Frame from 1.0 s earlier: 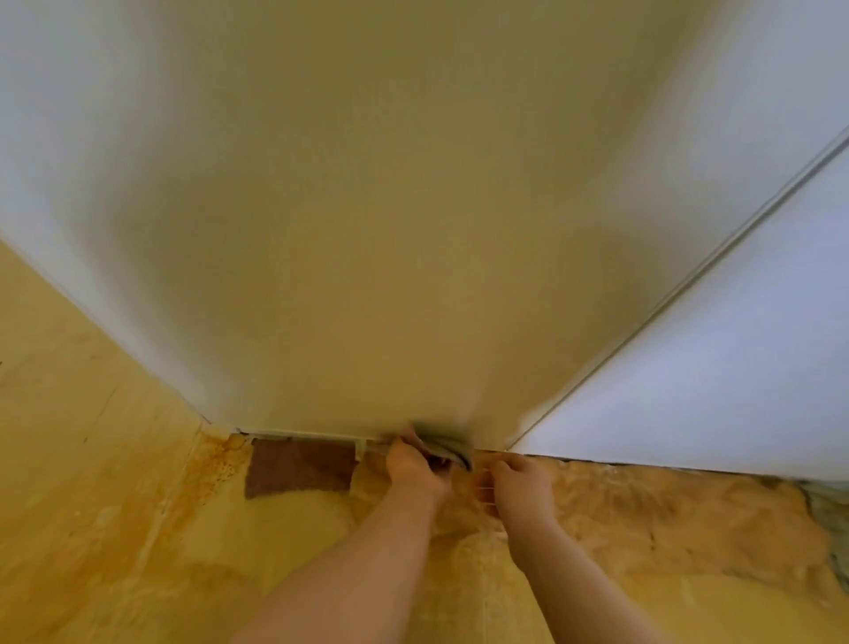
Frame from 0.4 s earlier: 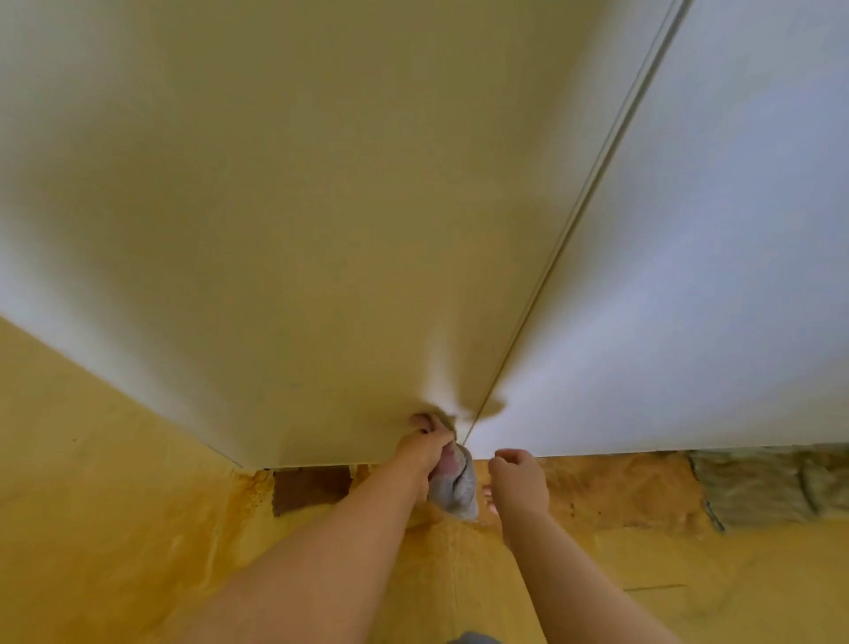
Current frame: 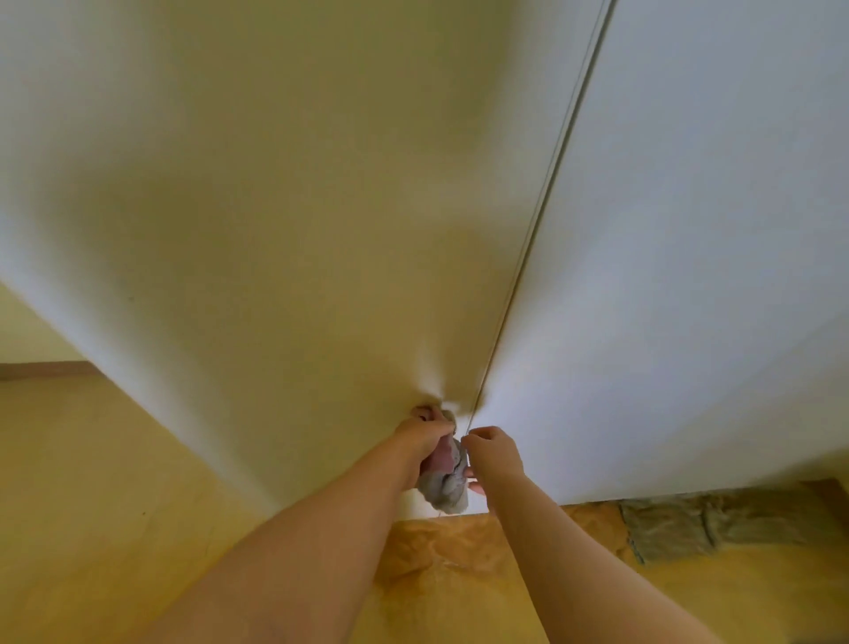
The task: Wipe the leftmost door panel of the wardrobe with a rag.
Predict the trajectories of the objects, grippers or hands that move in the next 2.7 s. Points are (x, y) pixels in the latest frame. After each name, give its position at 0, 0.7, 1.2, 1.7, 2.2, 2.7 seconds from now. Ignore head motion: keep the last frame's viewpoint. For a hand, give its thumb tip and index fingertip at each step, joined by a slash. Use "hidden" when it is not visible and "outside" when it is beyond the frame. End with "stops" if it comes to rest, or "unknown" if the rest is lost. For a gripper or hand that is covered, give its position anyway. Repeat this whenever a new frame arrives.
grey and pink rag: (444, 471) (738, 526) outside outside outside outside
left hand: (456, 424)/(453, 431) (788, 417)/(808, 456) outside outside outside outside
right hand: (463, 442)/(463, 434) (786, 477)/(772, 468) outside outside outside outside

